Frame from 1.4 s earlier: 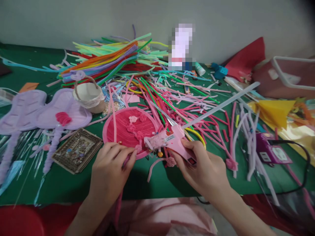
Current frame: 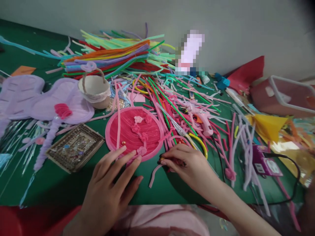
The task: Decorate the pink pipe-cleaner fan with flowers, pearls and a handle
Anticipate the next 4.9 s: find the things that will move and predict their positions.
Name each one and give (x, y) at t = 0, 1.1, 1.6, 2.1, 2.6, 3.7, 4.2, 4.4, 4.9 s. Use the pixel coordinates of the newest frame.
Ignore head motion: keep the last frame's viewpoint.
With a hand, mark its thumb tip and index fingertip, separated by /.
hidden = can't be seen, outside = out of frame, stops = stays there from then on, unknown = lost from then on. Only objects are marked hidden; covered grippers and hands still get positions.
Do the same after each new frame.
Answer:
large golden pearl bead: (161, 160) (139, 147) (141, 152) stops
left hand: (137, 173)/(141, 159) (140, 173)/(143, 158) (139, 173)/(143, 158) (139, 171)/(139, 153) stops
right hand: (163, 159)/(161, 160) (147, 147)/(142, 149) (148, 149)/(144, 155) stops

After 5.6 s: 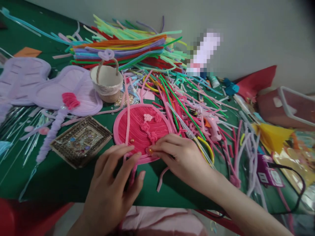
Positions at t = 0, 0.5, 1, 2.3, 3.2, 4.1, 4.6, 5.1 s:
large golden pearl bead: (150, 151) (150, 150) (144, 124) (152, 107) (161, 131) stops
left hand: (137, 169)/(142, 157) (150, 177)/(151, 158) (150, 156)/(146, 133) (152, 154)/(145, 132) (140, 142)/(141, 136) (146, 141)/(150, 134) (153, 138)/(155, 133) (144, 150)/(154, 137)
right hand: (155, 148)/(152, 153) (157, 149)/(152, 157) (149, 123)/(144, 127) (156, 110)/(150, 116) (163, 134)/(154, 128) (187, 121)/(188, 128) unknown

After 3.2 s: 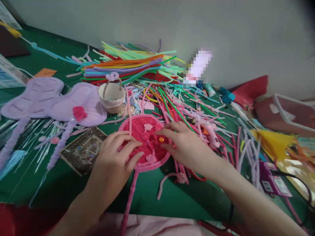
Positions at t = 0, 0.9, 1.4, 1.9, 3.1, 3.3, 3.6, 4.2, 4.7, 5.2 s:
left hand: (141, 151)/(142, 145) (146, 149)/(150, 143) (153, 146)/(155, 142) (145, 158)/(154, 145) (63, 155)/(68, 147) (80, 152)/(86, 148) (87, 161)/(96, 153) (83, 154)/(91, 158) (94, 156)/(94, 160) (83, 142)/(84, 143)
right hand: (162, 142)/(154, 136) (181, 131)/(182, 138) unknown

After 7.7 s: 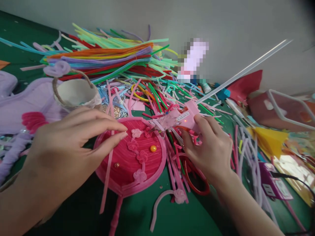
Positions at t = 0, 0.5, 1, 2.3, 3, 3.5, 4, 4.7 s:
pink hot glue gun: (181, 118) (184, 118) (165, 111) (164, 120) (164, 122) (178, 132) (176, 140) (175, 157)
left hand: (119, 132)/(123, 133) (120, 130)/(121, 131) (113, 125)/(115, 123) (111, 122)/(114, 123) (111, 124)/(115, 125) (109, 125)/(114, 127) (111, 125)/(115, 127) (111, 125)/(113, 125)
right hand: (183, 128)/(188, 118) (187, 128)/(191, 117) (175, 121)/(174, 109) (173, 128)/(172, 118) (173, 132)/(171, 121) (188, 142)/(184, 132) (187, 146)/(184, 138) (191, 161)/(184, 156)

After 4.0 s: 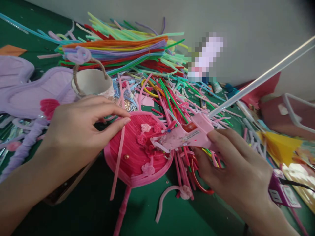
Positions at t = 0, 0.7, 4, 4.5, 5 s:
pink hot glue gun: (188, 136) (187, 153) (213, 131) stops
right hand: (199, 143)/(198, 134) (202, 158)/(196, 152) (166, 133)/(159, 130) (165, 134)/(159, 131) (165, 139)/(164, 137)

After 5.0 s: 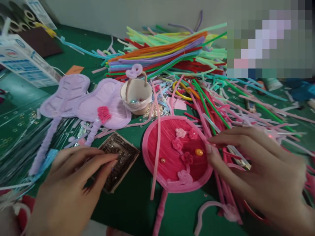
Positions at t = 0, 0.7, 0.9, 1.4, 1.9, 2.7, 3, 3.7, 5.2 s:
left hand: (102, 164)/(110, 160) (113, 158)/(122, 160) (108, 159)/(116, 166) (189, 124)/(182, 128) (190, 129)/(183, 131) (180, 121)/(181, 120) (179, 121)/(182, 122) (179, 122)/(182, 123) (179, 122)/(178, 121)
right hand: (210, 147)/(211, 147) (208, 151)/(205, 149) (204, 152)/(204, 149) (212, 150)/(207, 146) (214, 149)/(209, 145) (194, 134)/(184, 130) stops

